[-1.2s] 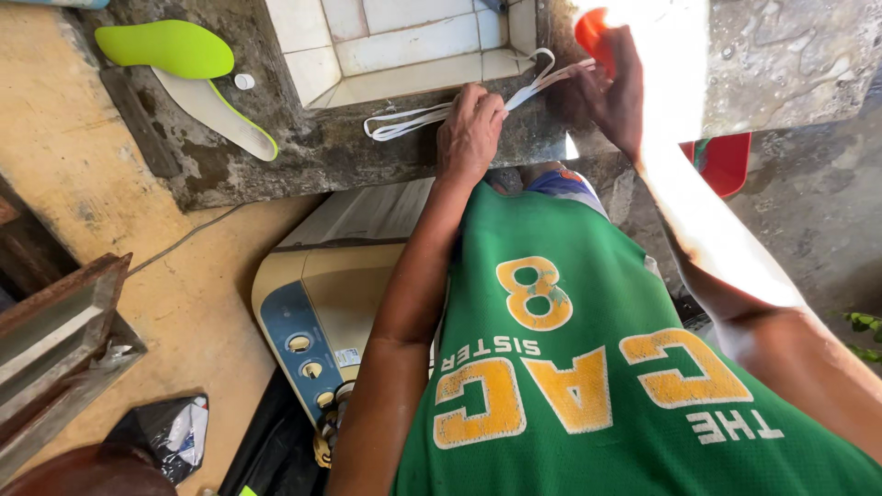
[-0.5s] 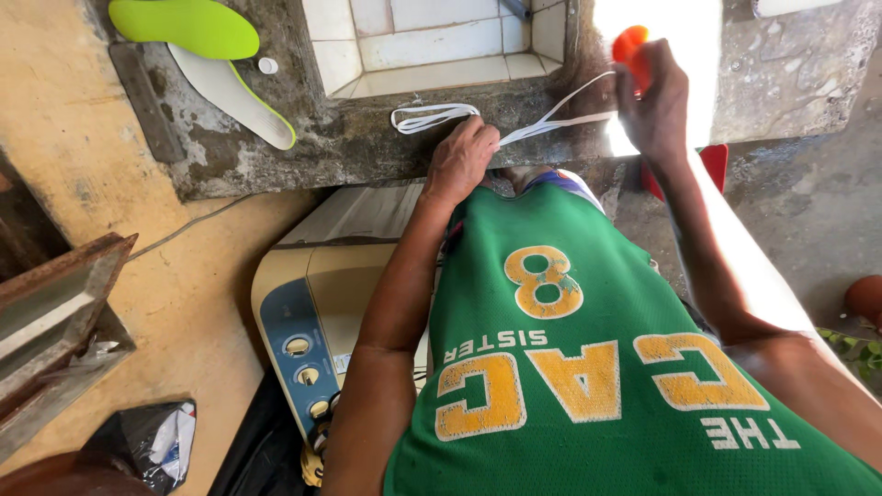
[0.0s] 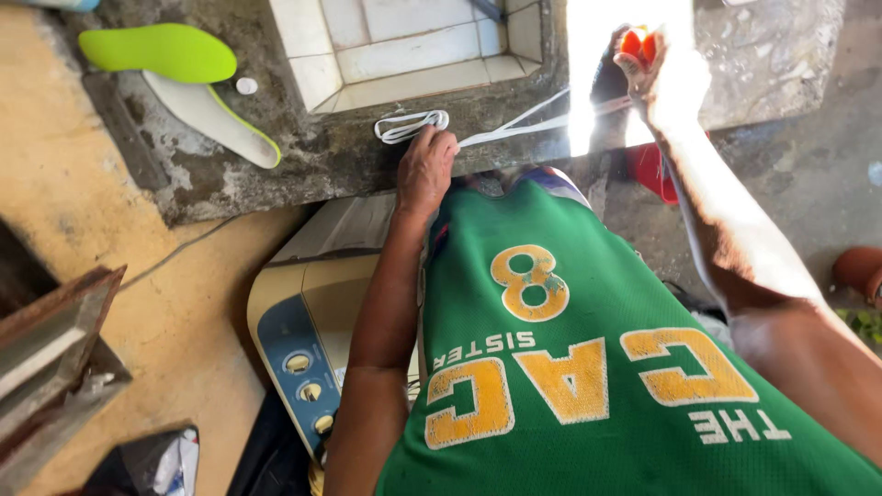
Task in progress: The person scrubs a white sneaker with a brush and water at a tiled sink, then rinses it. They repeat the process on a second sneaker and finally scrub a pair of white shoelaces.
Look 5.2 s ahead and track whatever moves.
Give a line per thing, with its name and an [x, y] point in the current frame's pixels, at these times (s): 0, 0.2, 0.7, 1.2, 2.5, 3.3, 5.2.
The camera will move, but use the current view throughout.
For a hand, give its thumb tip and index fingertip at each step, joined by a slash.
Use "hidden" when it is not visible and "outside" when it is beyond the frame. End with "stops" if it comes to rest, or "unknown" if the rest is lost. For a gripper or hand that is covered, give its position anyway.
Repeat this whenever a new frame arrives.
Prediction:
orange scrub brush: [637, 47] [489, 118] [478, 123] [610, 53] [616, 39] [619, 64] hidden
white shoelaces: [438, 124] [418, 128] [407, 137] [375, 148] [337, 151] stops
white insole with green edge: [214, 120] [214, 120] [214, 120] [214, 120] [397, 106] [519, 115] [432, 111]
left hand: [453, 149]/[449, 148] [421, 147]/[417, 144] [406, 150]/[401, 148] [358, 163]/[349, 162] [356, 173]/[372, 163] [456, 137]/[448, 135] [426, 81]/[408, 79]
right hand: [588, 52]/[622, 38] [506, 118]/[518, 105] [497, 134]/[503, 112] [594, 57]/[605, 47] [595, 33]/[602, 34] [608, 50]/[622, 52] unknown

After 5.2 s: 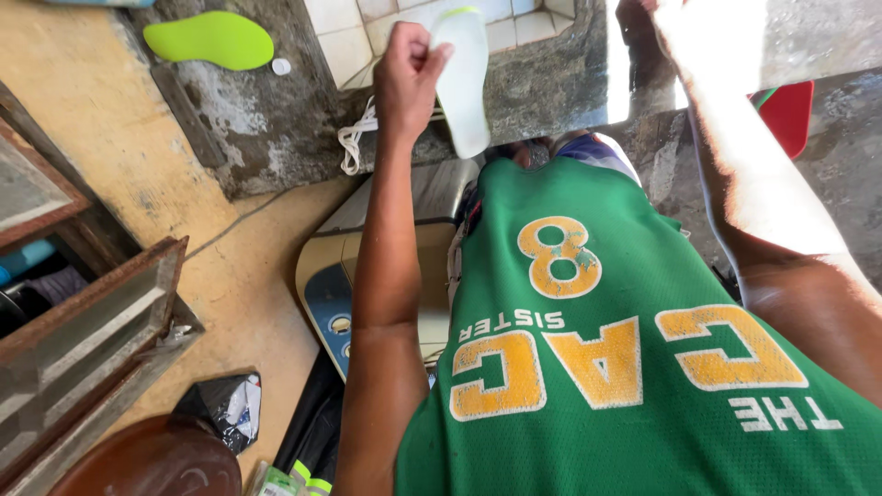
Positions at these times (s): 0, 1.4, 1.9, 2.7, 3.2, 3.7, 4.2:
orange scrub brush: hidden outside outside outside outside [509, 23] [441, 51]
white insole with green edge: [462, 80] [500, 92] [502, 91] [505, 90] [483, 88] [460, 87] [440, 111]
left hand: [451, 48]/[434, 48] [453, 96]/[450, 93] [456, 95]/[453, 97] [441, 98]/[428, 104] [426, 82]/[416, 97] [421, 81]/[412, 101] [417, 83]/[408, 99]

